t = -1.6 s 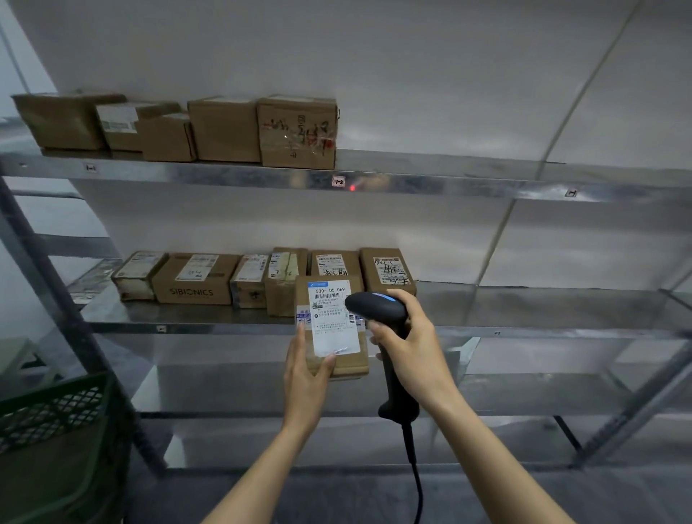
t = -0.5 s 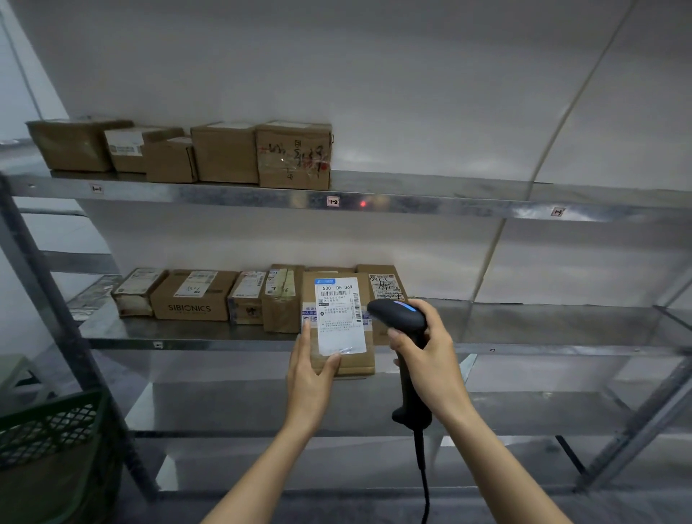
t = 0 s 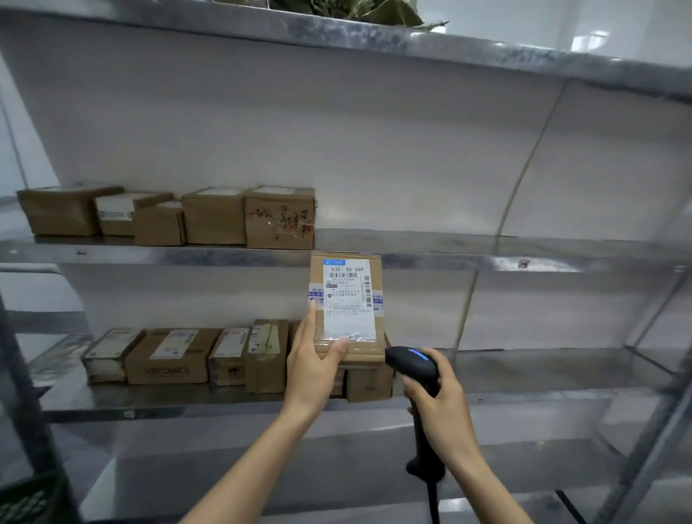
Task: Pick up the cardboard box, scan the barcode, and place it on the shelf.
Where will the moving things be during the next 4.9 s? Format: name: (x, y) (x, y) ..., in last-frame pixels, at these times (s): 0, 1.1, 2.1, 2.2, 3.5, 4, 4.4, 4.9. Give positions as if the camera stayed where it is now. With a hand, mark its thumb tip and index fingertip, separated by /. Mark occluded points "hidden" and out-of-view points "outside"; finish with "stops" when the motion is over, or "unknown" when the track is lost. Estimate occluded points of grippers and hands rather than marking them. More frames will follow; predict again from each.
black corded barcode scanner: (419, 375) (438, 329) (423, 319) (423, 318) (417, 326) (415, 329) (374, 327) (245, 338)
cardboard box with blue-marked label and tape: (347, 308) (360, 222) (356, 219) (355, 218) stops
left hand: (345, 336)/(312, 295) (360, 229)/(328, 206) (366, 222)/(322, 192) (363, 220)/(318, 191) (355, 238)/(324, 210) (358, 239)/(333, 210) (315, 269)/(284, 237) (134, 344)/(71, 318)
right hand: (403, 381)/(411, 349) (424, 343)/(433, 317) (408, 328)/(418, 307) (406, 328)/(417, 307) (406, 337)/(410, 319) (406, 337)/(408, 317) (363, 335)/(365, 311) (233, 346)/(234, 321)

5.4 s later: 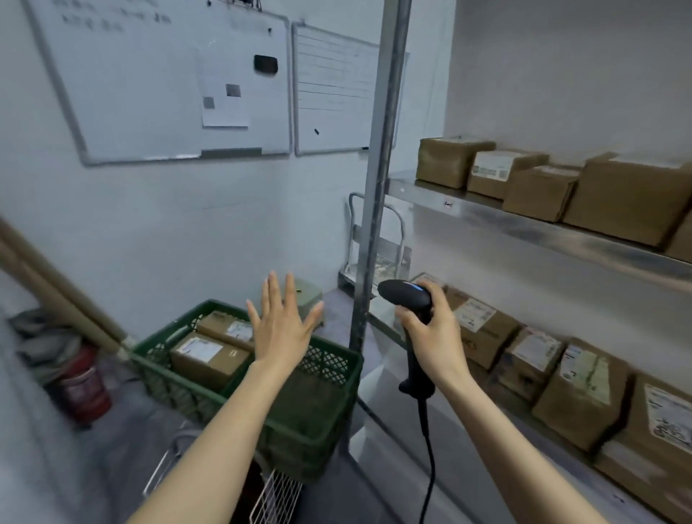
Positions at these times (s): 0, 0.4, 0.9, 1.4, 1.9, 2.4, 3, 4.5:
black corded barcode scanner: (413, 304) (318, 267) (280, 258) (268, 286) (268, 308) (267, 315) (270, 317) (263, 322)
left hand: (319, 301)/(285, 271) (244, 306)/(211, 287) (220, 310)/(188, 304) (225, 331)/(197, 334) (219, 354)/(195, 363) (225, 356)/(199, 361) (228, 353)/(199, 358) (216, 357)/(193, 361)
right hand: (401, 306)/(409, 283) (307, 271)/(314, 250) (274, 262)/(274, 247) (262, 292)/(262, 277) (263, 314)/(261, 302) (263, 322)/(261, 310) (266, 325)/(264, 310) (258, 332)/(257, 315)

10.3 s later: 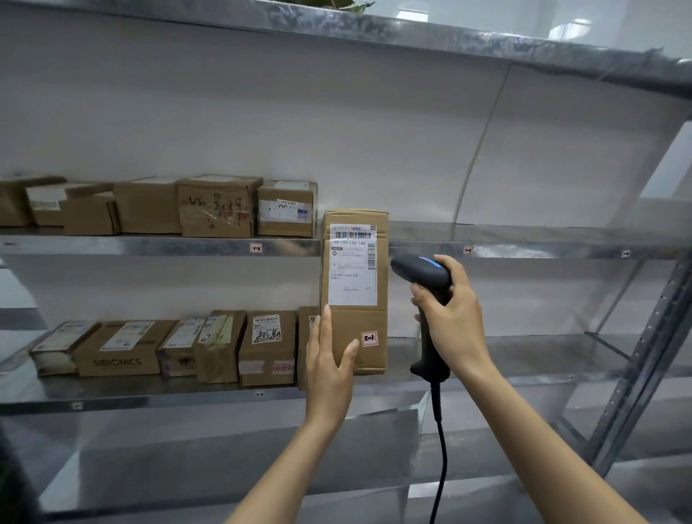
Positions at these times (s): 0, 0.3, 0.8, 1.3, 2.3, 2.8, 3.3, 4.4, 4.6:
black corded barcode scanner: (430, 282) (443, 277) (436, 263) (419, 252) (425, 260) (420, 262) (415, 261) (163, 318) (63, 339)
long cardboard box with 0967 sticker: (355, 291) (358, 251) (348, 229) (348, 220) (351, 214) (349, 212) (344, 214) (344, 214) hidden
left hand: (356, 337)/(325, 303) (360, 289)/(328, 257) (353, 258)/(322, 231) (373, 256)/(323, 209) (364, 221)/(320, 185) (361, 218)/(323, 187) (354, 218)/(314, 185) (35, 375)/outside outside
right hand: (415, 286)/(427, 258) (429, 282)/(440, 256) (423, 269)/(434, 244) (407, 258)/(416, 236) (413, 269)/(421, 247) (408, 271)/(417, 249) (403, 267)/(411, 245) (148, 325)/(156, 294) (45, 347)/(52, 314)

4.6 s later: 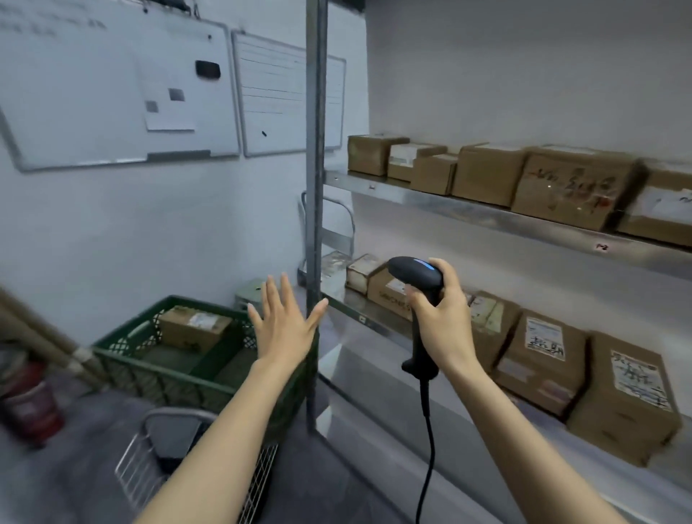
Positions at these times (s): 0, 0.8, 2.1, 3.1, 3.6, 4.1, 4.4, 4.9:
black corded barcode scanner: (423, 282) (284, 239) (228, 262) (232, 286) (230, 289) (230, 289) (228, 288) (223, 280)
long cardboard box with green mark: (196, 326) (196, 326) (196, 326) (191, 325) (189, 325) (188, 324) (185, 323) (174, 316)
left hand: (323, 299)/(279, 272) (212, 298)/(169, 295) (201, 309)/(178, 316) (208, 326)/(182, 332) (207, 322)/(180, 332) (205, 323)/(180, 332) (200, 324)/(176, 330) (188, 319)/(162, 323)
right hand: (411, 284)/(422, 258) (278, 242)/(281, 225) (223, 265)/(223, 255) (228, 292)/(226, 283) (228, 295)/(226, 286) (228, 296)/(225, 286) (226, 295)/(223, 284) (219, 286)/(217, 274)

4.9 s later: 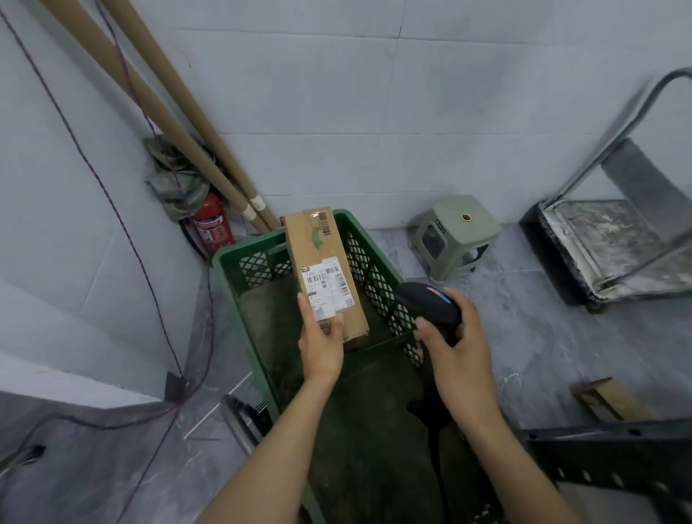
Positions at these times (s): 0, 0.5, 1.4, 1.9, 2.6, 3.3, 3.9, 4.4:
black corded barcode scanner: (436, 311) (497, 408) hidden hidden hidden hidden hidden hidden
long cardboard box with green mark: (325, 277) (322, 297) outside hidden hidden hidden hidden hidden
left hand: (338, 311)/(299, 292) (333, 357)/(282, 317) unknown
right hand: (419, 320)/(431, 289) (466, 411)/(499, 361) unknown

